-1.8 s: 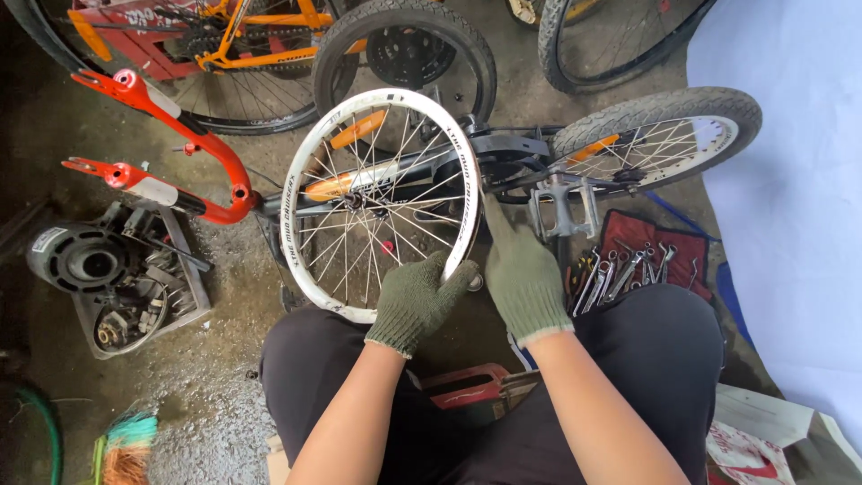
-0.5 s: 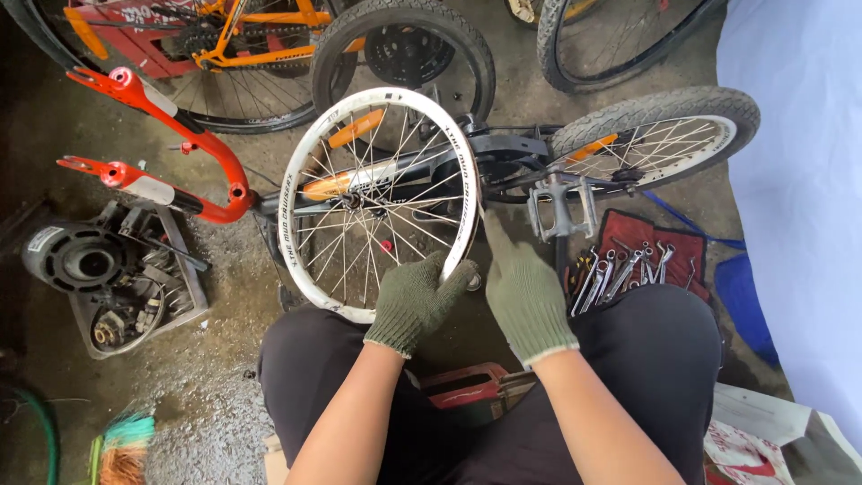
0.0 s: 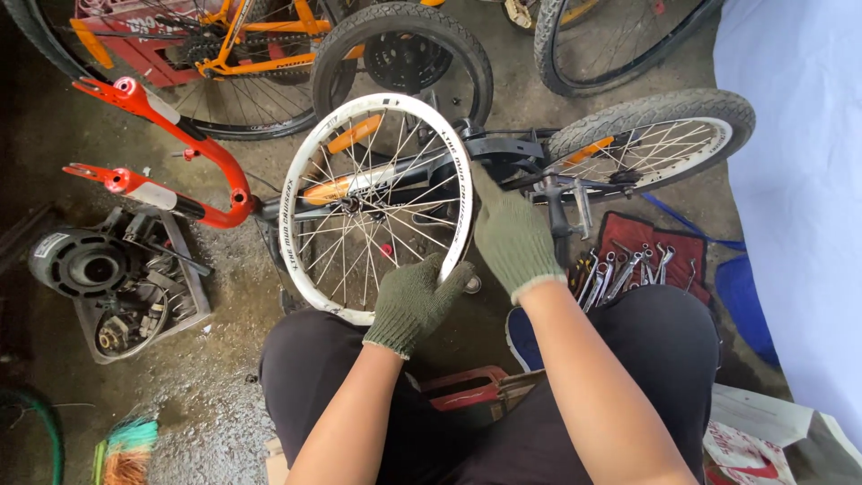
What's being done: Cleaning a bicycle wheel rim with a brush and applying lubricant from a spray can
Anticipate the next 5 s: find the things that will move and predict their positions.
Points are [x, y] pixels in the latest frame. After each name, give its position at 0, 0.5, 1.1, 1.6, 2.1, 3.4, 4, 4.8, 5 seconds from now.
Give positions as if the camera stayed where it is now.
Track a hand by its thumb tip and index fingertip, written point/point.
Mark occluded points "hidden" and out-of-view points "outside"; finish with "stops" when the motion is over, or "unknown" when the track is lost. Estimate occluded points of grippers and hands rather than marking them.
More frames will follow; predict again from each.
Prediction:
old toothbrush: hidden hidden [482, 191] [483, 188] hidden [483, 195] [483, 194] [483, 193] [483, 231]
right hand: [485, 207]/[467, 159] [488, 204]/[471, 160] [494, 243]/[470, 214] [493, 231]/[475, 184] [488, 200]/[475, 158] [492, 242]/[482, 201] [486, 211]/[476, 172] [486, 226]/[486, 190] [493, 273]/[483, 233]

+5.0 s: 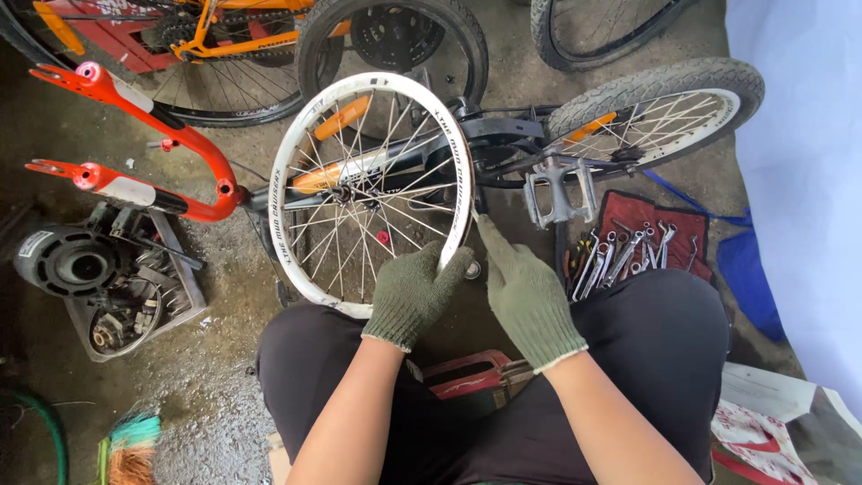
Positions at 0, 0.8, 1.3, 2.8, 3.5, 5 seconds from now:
old toothbrush: [478, 218] [480, 211] hidden [477, 224] [478, 199] [477, 204]
right hand: [490, 262]/[478, 221] [490, 252]/[476, 213] [466, 194]/[475, 199] [469, 253]/[477, 232] [486, 226]/[483, 185] [483, 250]/[471, 208]

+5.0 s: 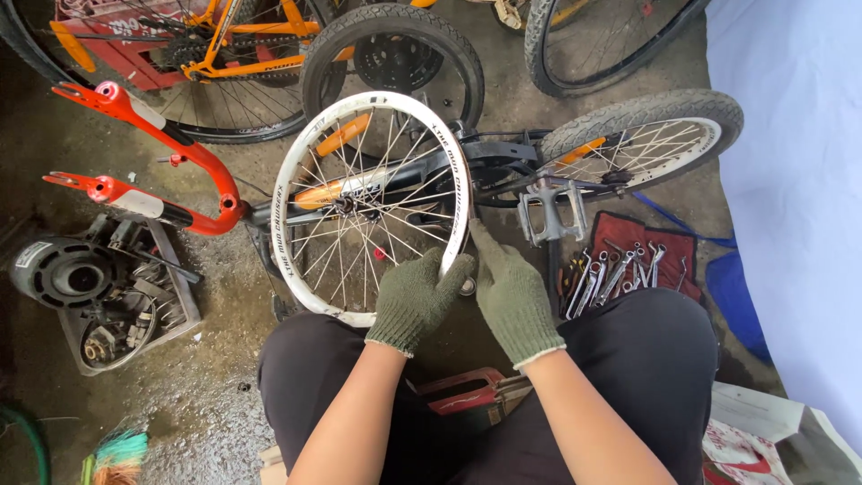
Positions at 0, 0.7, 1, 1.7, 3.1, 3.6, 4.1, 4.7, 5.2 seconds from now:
old toothbrush: [474, 220] [475, 211] [474, 219] [474, 193] [468, 205] [470, 216] [471, 195] [477, 216] [471, 191]
right hand: [480, 263]/[468, 223] [485, 257]/[470, 206] [471, 264]/[468, 229] [472, 227]/[482, 203] [476, 244]/[465, 206] [472, 270]/[470, 223] [473, 215]/[468, 175] [486, 251]/[483, 210] [477, 208]/[474, 180]

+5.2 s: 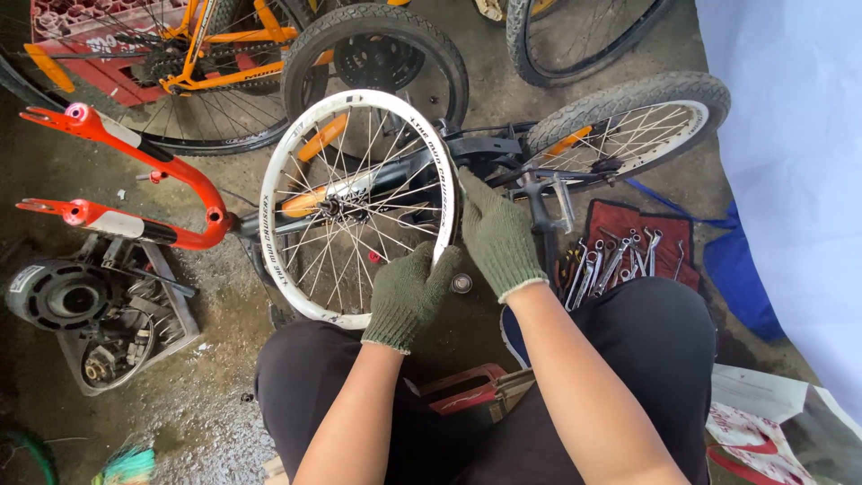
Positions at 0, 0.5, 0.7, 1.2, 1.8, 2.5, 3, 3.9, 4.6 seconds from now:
old toothbrush: [461, 186] [476, 238] [485, 231] [464, 239] [464, 192] [454, 168] [469, 217] [459, 173] [475, 242]
left hand: [456, 252]/[440, 267] [449, 251]/[441, 266] [436, 242]/[436, 250] [420, 234]/[422, 260] [435, 241]/[435, 258] [436, 244]/[431, 250] [438, 245]/[431, 244] [441, 245]/[433, 252] [435, 238]/[433, 255]
right hand: [468, 202]/[464, 174] [482, 258]/[478, 231] [493, 249]/[487, 229] [472, 258]/[464, 242] [467, 205]/[463, 201] [455, 183]/[456, 187] [471, 232]/[474, 226] [455, 207]/[460, 208] [482, 262]/[484, 255]

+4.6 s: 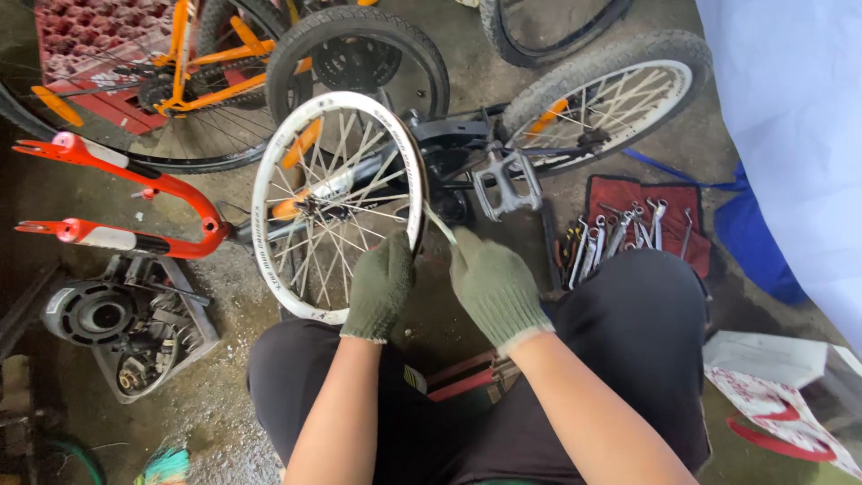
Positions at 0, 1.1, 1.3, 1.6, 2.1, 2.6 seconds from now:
white spoked bicycle wheel rim: [338, 206] [287, 157] [278, 153] [310, 151] [305, 159] [293, 170]
old toothbrush: [448, 234] [419, 173] [404, 180] [406, 194] [424, 186] [432, 185]
left hand: [405, 234]/[411, 252] [252, 234]/[358, 232] [266, 206]/[341, 206] [338, 187]/[358, 188] [395, 197]/[382, 155] [379, 200]/[367, 170]
right hand: [456, 254]/[459, 247] [423, 208]/[418, 168] [412, 222]/[408, 168] [419, 236]/[411, 179] [430, 216]/[425, 165] [434, 205]/[422, 173]

